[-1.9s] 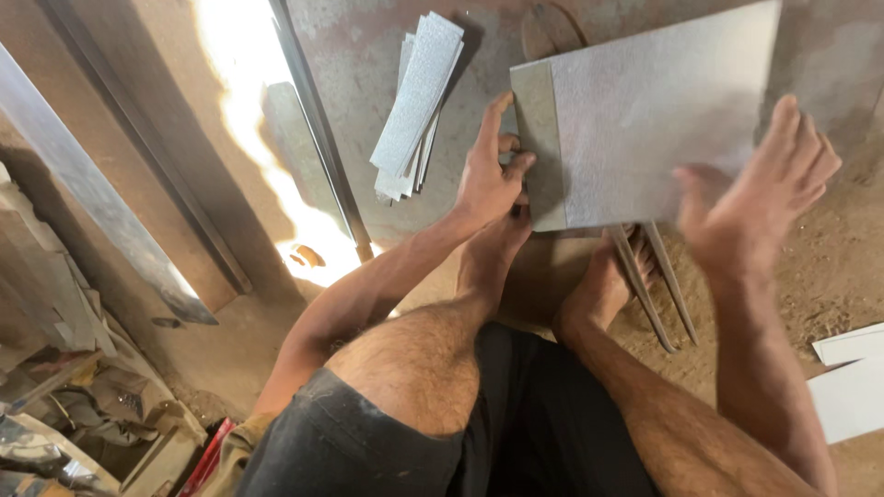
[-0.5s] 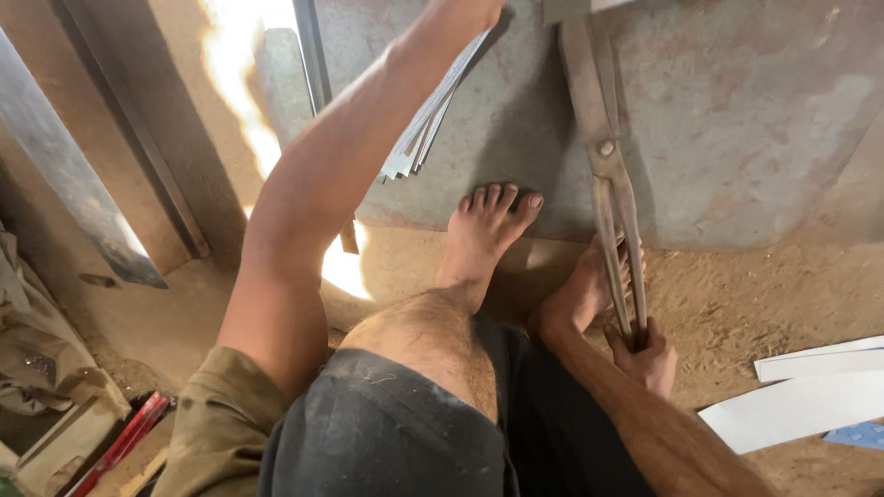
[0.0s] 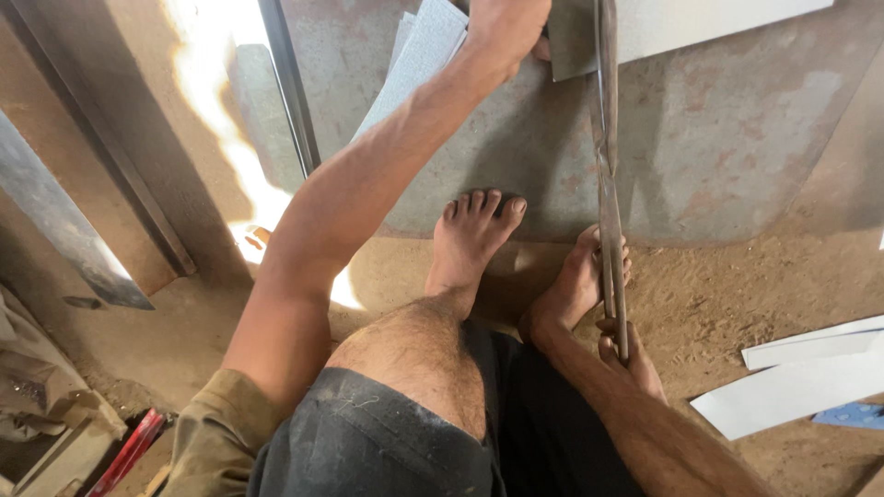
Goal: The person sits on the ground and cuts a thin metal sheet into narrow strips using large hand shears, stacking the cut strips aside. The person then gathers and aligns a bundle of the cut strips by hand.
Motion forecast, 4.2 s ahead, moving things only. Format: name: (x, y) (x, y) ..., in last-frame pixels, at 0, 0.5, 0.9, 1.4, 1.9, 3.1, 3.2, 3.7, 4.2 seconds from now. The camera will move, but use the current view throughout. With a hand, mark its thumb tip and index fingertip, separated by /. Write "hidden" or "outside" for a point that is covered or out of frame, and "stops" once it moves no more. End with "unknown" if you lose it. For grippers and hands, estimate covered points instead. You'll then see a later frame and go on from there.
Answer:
thin silver metal sheet: hidden (674, 34) (671, 38) (690, 64) (688, 71) (636, 71) (662, 86) (614, 146) (614, 126)
dull grey template strip: hidden (570, 42) (567, 42) (564, 56) (567, 62) (423, 62) (415, 56) (528, 140) (527, 143)
large hand shears: (606, 155) (597, 161) (592, 164) (585, 157) (586, 166) (572, 150) stops
right hand: (601, 342)/(600, 327) (600, 335)/(595, 326) (598, 332)/(596, 326) (595, 338)/(596, 323) (596, 325)/(595, 331) (637, 120)/(764, 38) (693, 99)/(787, 58) (658, 188)/(661, 192) (530, 237)/(529, 205)

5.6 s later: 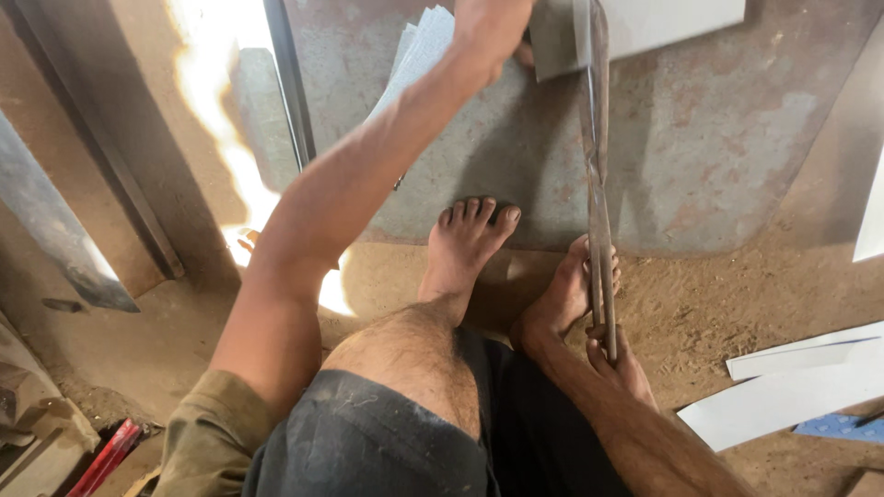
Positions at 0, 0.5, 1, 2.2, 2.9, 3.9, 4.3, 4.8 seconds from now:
thin silver metal sheet: hidden (665, 43) (649, 52) (644, 98) (624, 86) (581, 137) (586, 135) (620, 204)
dull grey template strip: hidden (565, 53) (555, 50) (516, 116) (409, 74) (521, 147) (525, 146) (555, 164)
large hand shears: (595, 166) (593, 169) (580, 171) (571, 176) (542, 53) stops
right hand: (590, 342)/(595, 335) (592, 338)/(603, 326) (581, 335)/(583, 330) (582, 319)/(592, 335) (612, 129)/(701, 78) (529, 236)/(524, 203) (530, 237)/(537, 208) (637, 170)/(654, 158)

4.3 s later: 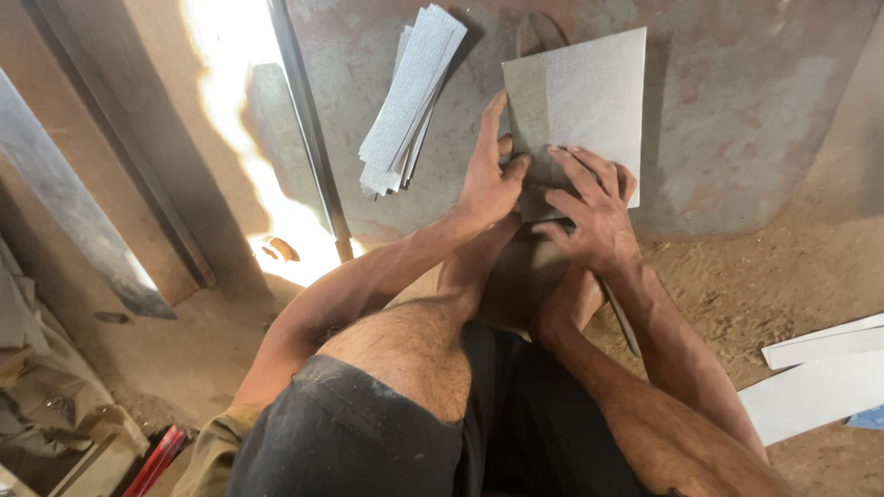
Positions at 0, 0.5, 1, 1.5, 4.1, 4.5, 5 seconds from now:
thin silver metal sheet: (591, 117) (628, 184) (649, 122) (586, 121) hidden (647, 9) (638, 14)
dull grey template strip: (530, 135) (560, 151) (544, 126) (523, 138) hidden (568, 31) (564, 31)
large hand shears: (540, 34) (540, 34) (540, 34) (540, 34) (617, 159) (616, 177) (605, 158)
left hand: (525, 161)/(502, 90) (523, 172)/(541, 119) (531, 159)/(514, 71) (521, 167)/(487, 94) unknown
right hand: (543, 230)/(548, 199) (647, 148)/(665, 134) (644, 203)/(664, 182) (570, 218)/(607, 169) (630, 328)/(639, 314) (621, 333)/(626, 321) (618, 315)/(622, 323)

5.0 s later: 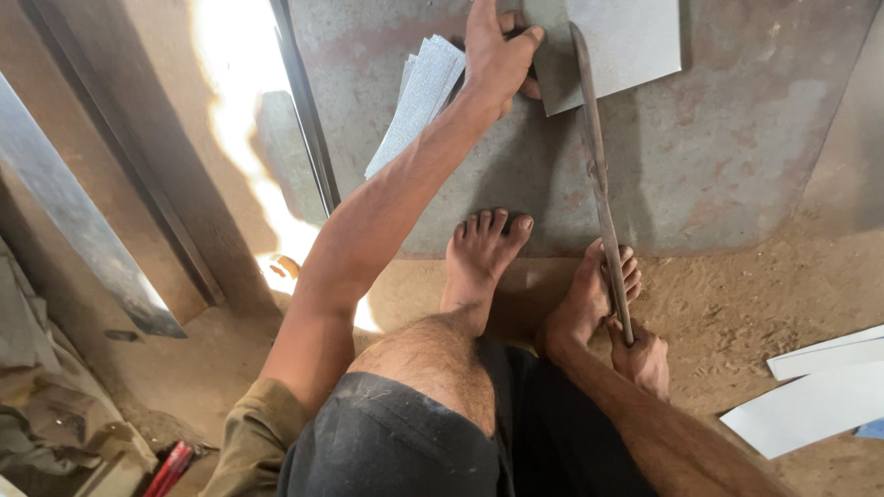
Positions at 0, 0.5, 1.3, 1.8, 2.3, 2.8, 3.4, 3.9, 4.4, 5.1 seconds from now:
thin silver metal sheet: (624, 41) (631, 81) (629, 103) (620, 88) (638, 103) (572, 176) (579, 160) (576, 67) (587, 57) (602, 43)
dull grey template strip: (555, 55) (557, 87) (493, 117) (420, 102) (479, 125) (536, 184) (538, 171) (527, 75) (538, 67) (552, 56)
large hand shears: (598, 173) (596, 177) (579, 177) (576, 173) (576, 173) (576, 173) (576, 173) (588, 173) (608, 176) (601, 171)
left hand: (541, 27)/outside (550, 107)/(513, 30) (474, 151)/(464, 69) (419, 147)/(390, 91) (500, 161)/(470, 99) (554, 200)/(512, 135) (533, 192)/(503, 130) (507, 64)/(470, 4) unknown
right hand: (614, 324)/(619, 332) (613, 327)/(619, 332) (605, 329)/(626, 336) (595, 155)/(670, 92) (616, 157)/(707, 89) (580, 206)/(597, 191) (547, 257)/(558, 198) (605, 304)/(653, 277) (623, 345)/(634, 330) (621, 341)/(625, 332)

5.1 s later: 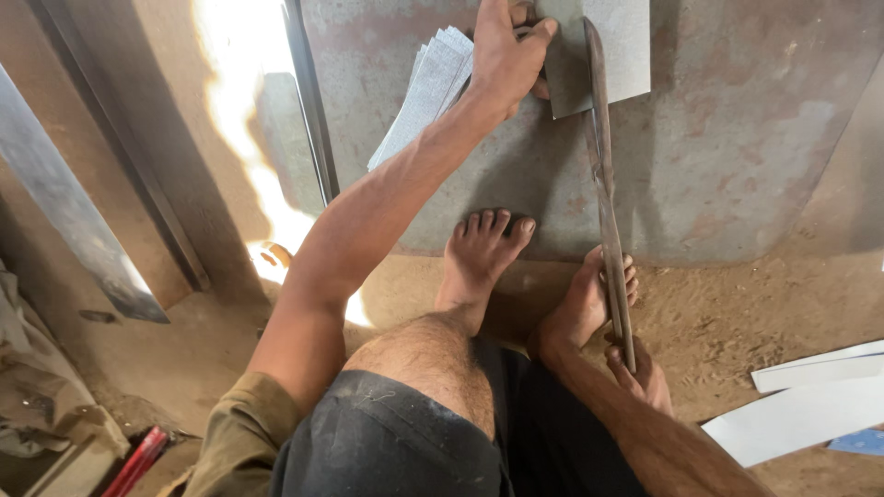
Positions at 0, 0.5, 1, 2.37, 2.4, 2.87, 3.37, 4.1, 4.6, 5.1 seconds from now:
thin silver metal sheet: (619, 48) (616, 66) (625, 120) (649, 100) (641, 119) (548, 191) (569, 162) (567, 39) (579, 30) (590, 23)
dull grey template strip: (565, 58) (557, 83) (565, 136) (406, 44) (415, 99) (514, 185) (539, 156) (538, 37) (554, 33) (569, 30)
large hand shears: (602, 177) (595, 187) (593, 190) (578, 171) (578, 171) (578, 171) (580, 170) (583, 168) (608, 171) (608, 174)
left hand: (554, 21)/(536, 5) (554, 99)/(518, 14) (555, 147)/(522, 74) (480, 106)/(470, 81) (486, 116)/(475, 85) (517, 209)/(506, 138) (534, 185)/(511, 120) (527, 48)/outside unknown
right hand: (612, 346)/(616, 338) (602, 361)/(606, 342) (608, 346)/(613, 329) (620, 139)/(624, 129) (614, 150)/(615, 141) (544, 231)/(541, 208) (542, 257)/(573, 189) (597, 301)/(642, 273) (611, 343)/(626, 327) (613, 343)/(620, 331)

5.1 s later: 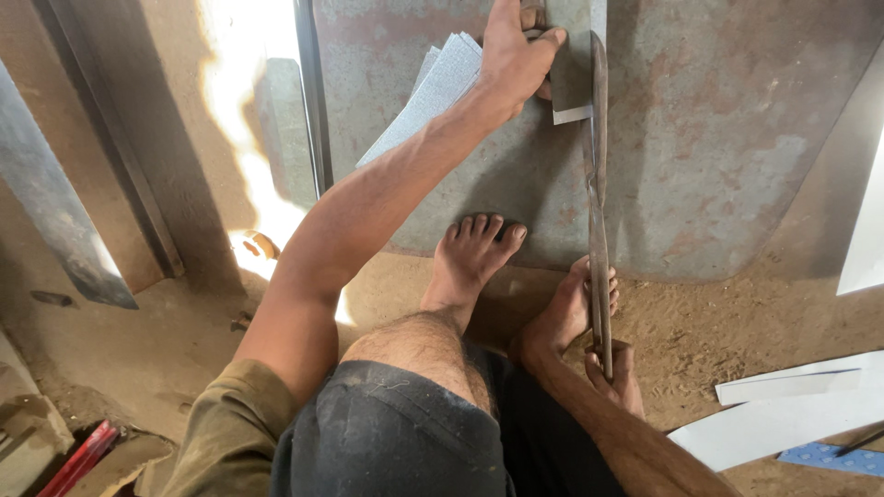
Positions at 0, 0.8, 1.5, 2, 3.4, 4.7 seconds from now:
thin silver metal sheet: (594, 48) (587, 90) (591, 145) (591, 138) hidden hidden
dull grey template strip: (570, 52) (574, 84) (581, 141) (447, 104) (474, 204) (474, 204)
large hand shears: (595, 193) (586, 204) (585, 206) (571, 190) (591, 183) (650, 183)
bundle of cut metal strips: (424, 99) (424, 99) (424, 99) (424, 99) (430, 104) (594, 227)
left hand: (561, 29)/outside (558, 119)/(531, 36) (561, 172)/(540, 99) (406, 139)/(418, 77) (439, 130)/(409, 90) (583, 233)/(601, 193)
right hand: (591, 357)/(597, 346) (587, 357)/(590, 350) (581, 346)/(591, 358) (604, 320)/(608, 311) (585, 241)/(624, 226) (570, 243)/(593, 168)

